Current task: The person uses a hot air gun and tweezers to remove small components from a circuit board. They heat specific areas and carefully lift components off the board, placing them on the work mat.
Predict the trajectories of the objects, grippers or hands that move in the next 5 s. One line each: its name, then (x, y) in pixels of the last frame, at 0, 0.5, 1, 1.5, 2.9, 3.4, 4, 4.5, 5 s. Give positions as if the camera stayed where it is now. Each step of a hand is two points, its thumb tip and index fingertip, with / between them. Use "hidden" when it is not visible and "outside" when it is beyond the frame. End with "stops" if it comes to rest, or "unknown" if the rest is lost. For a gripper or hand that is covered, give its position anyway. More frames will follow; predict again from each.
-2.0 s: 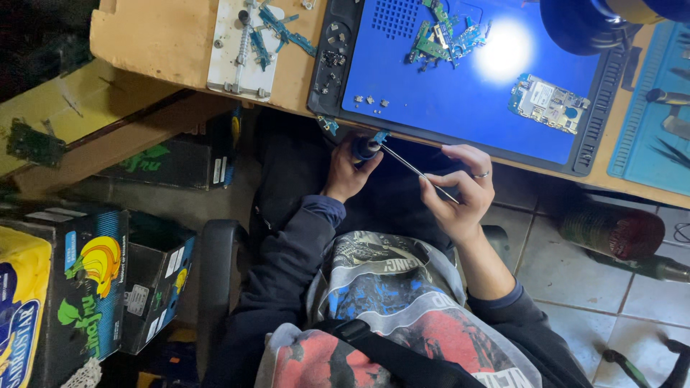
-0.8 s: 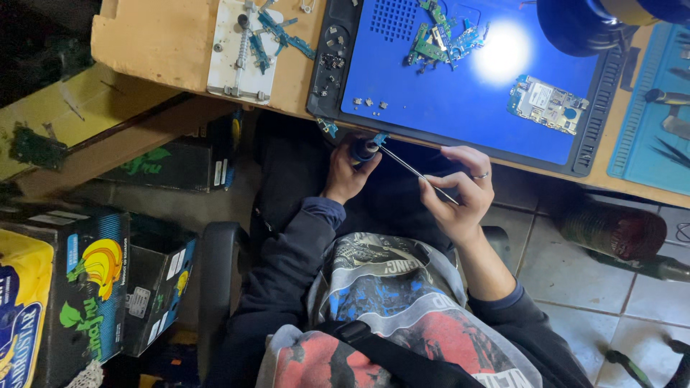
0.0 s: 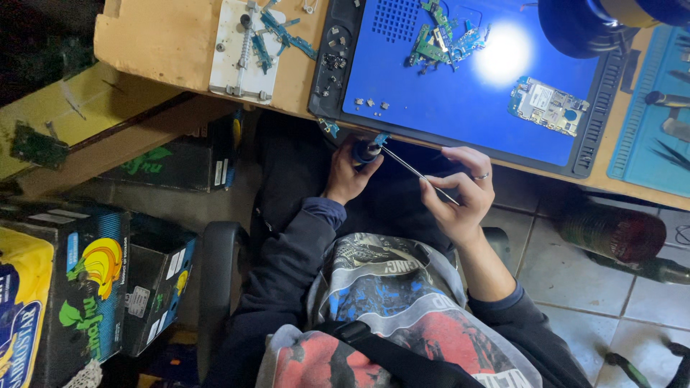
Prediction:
metal tweezers: (420, 176) (421, 176) (422, 176) (421, 176) (423, 175) (449, 163) (448, 163) (443, 164) (423, 176)
right hand: (421, 177)/(431, 182) (420, 177)/(431, 182) (420, 177)/(430, 181) (421, 177)/(431, 182) (421, 178)/(432, 180) (449, 170)/(457, 173) (447, 170)/(456, 174) (442, 172)/(452, 174) (421, 178)/(432, 181)

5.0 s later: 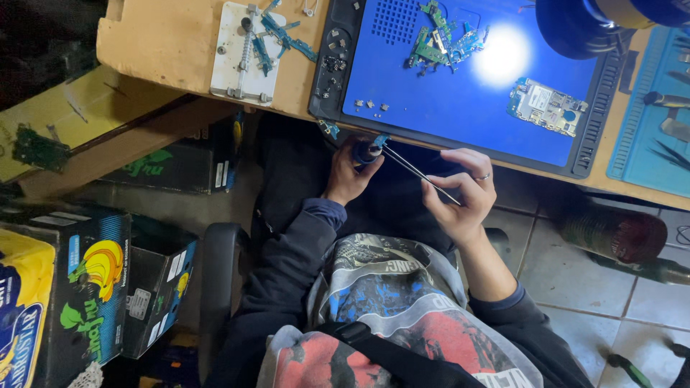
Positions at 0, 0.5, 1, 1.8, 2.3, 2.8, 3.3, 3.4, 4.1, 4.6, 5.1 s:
hot air gun: (367, 152) (367, 152) (366, 152) (365, 153) (361, 153) (359, 153) (356, 154) (352, 153) stops
metal tweezers: (423, 177) (421, 176) (420, 177) (436, 158) (440, 152) (444, 155) (447, 147) stops
left hand: (382, 158)/(367, 143) (381, 159)/(365, 142) (382, 158)/(367, 141) (380, 160)/(363, 143) (376, 159)/(360, 143) (374, 158)/(360, 144) (372, 160)/(357, 146) (369, 158)/(355, 146) stops
right hand: (421, 179)/(431, 182) (420, 179)/(430, 182) (419, 179)/(430, 183) (435, 162)/(445, 165) (439, 152)/(447, 156) (443, 157)/(453, 159) (446, 149)/(456, 152) stops

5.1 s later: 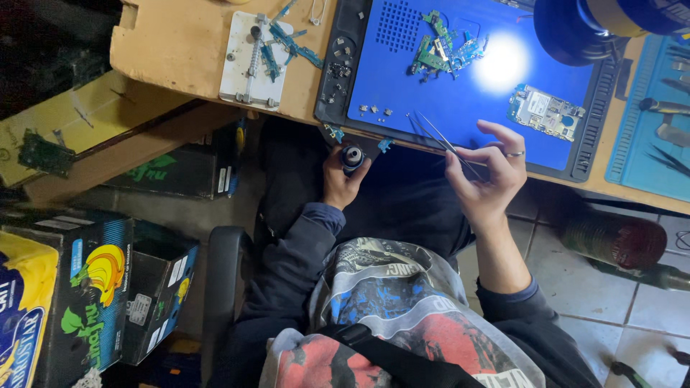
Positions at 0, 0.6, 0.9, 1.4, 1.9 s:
metal tweezers: (447, 148) (447, 149) (435, 177) (422, 163) (421, 179)
right hand: (448, 150)/(458, 151) (447, 153)/(458, 155) (444, 180)/(448, 187) (432, 169)/(432, 179) (432, 182)/(435, 193)

